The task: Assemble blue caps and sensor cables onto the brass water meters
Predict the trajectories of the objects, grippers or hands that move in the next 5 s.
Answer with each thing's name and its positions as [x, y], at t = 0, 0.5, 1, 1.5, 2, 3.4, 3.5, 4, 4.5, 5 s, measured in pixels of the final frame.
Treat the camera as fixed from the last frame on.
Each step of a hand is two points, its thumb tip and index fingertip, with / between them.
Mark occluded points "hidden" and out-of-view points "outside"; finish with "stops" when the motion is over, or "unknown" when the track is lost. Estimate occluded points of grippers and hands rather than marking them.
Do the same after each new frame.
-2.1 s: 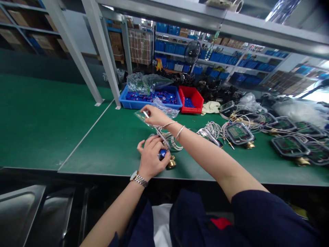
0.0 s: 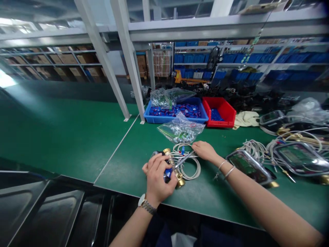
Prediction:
metal hex key: [184, 159] [184, 158] [197, 197] [198, 189] hidden [249, 149] [250, 149] [251, 148] [242, 167] [244, 186]
round blue cap: hidden hidden hidden hidden hidden hidden hidden hidden [240, 184] [242, 212]
left hand: [172, 173]/[172, 170] [170, 181]/[168, 155] [175, 177]/[167, 153] [175, 173]/[168, 153] [177, 177]/[173, 152] [186, 108]/[182, 107] [186, 109]/[182, 107] [195, 111]/[193, 109] [227, 188]/[242, 191] [244, 219]/[246, 204]
right hand: [191, 146]/[194, 151] [195, 148]/[195, 150] [214, 227]/[214, 239] [199, 202]/[201, 209] unknown

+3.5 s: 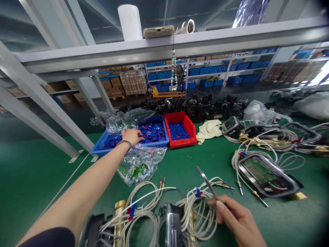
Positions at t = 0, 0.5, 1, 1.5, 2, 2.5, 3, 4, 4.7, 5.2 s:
metal hex key: [208, 184] [207, 185] outside outside outside outside outside outside outside outside
brass water meter with coiled cables: [175, 226] [175, 226] [175, 226] [175, 226] [182, 243] [182, 241] [184, 239] [182, 237] stops
left hand: [143, 135]/[140, 133] [143, 141]/[141, 139] outside outside outside outside outside outside outside outside
right hand: [215, 203]/[209, 206] [216, 204]/[212, 208] outside outside outside outside outside outside outside outside

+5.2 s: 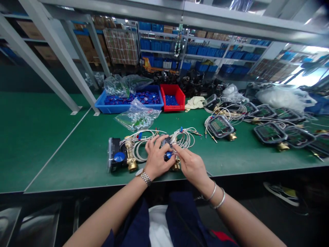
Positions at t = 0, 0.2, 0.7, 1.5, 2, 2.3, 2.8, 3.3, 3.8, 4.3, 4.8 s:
metal hex key: [189, 160] [187, 164] [180, 177] [173, 135] [185, 172] [180, 154] [174, 135] [178, 141] [177, 140] [180, 138] [187, 114]
left hand: [174, 155]/[172, 153] [173, 155]/[171, 153] [172, 156]/[171, 153] [172, 155]/[171, 153] [173, 154]/[171, 152] [172, 153]/[172, 151] [171, 153]/[171, 152] [173, 155]/[173, 152] [174, 151]/[175, 149] [174, 151]/[175, 150] [173, 155]/[176, 144]
right hand: [179, 155]/[173, 145] [178, 157]/[173, 144] [185, 233]/[177, 212] [161, 117]/[160, 117] [195, 208]/[189, 199] [132, 196]/[145, 194] [167, 121]/[162, 122] [166, 128]/[171, 132] [165, 124]/[175, 126] [169, 122]/[179, 126] [192, 114]/[192, 124]

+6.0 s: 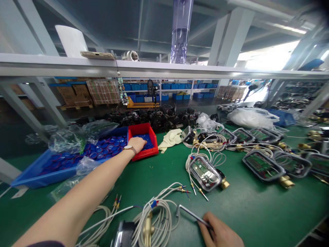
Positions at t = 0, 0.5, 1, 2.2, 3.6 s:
metal hex key: hidden [194, 217] hidden outside outside
left hand: [147, 146]/[146, 143] [65, 220]/[76, 214] unknown

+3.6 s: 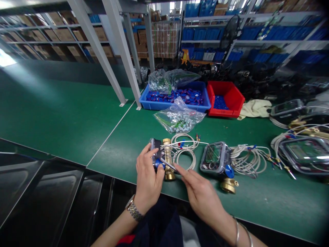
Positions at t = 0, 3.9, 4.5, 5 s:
metal hex key: [170, 165] [283, 180] [284, 183] [287, 184]
brass water meter with coiled cables: [160, 157] [139, 152] stops
left hand: [160, 164]/[158, 150] [240, 114]/[235, 115] [239, 171]/[230, 169] [237, 168]/[239, 164]
right hand: [185, 180]/[174, 165] [293, 196]/[289, 193] [293, 196]/[292, 197] [295, 196]/[292, 198]

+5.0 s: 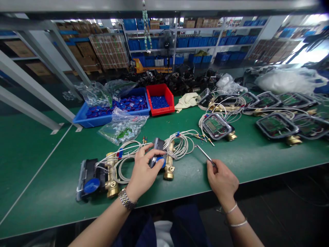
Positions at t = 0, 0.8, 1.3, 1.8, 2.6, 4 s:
metal hex key: [206, 155] [175, 165] [167, 164] [177, 162] [175, 163] hidden
brass water meter with coiled cables: [161, 156] [161, 157] [162, 156] [162, 156] [162, 156] [134, 169]
round blue cap: [161, 162] [160, 162] [160, 163] [160, 162] [161, 163] [133, 172]
left hand: [162, 160]/[163, 156] [161, 161]/[163, 150] [159, 162]/[163, 149] [159, 161]/[157, 145] [160, 175]/[155, 144] [132, 169]/[135, 149]
right hand: [209, 162]/[211, 164] [187, 180]/[180, 165] [178, 177]/[170, 165] [184, 178]/[177, 162] [183, 178]/[175, 164] unknown

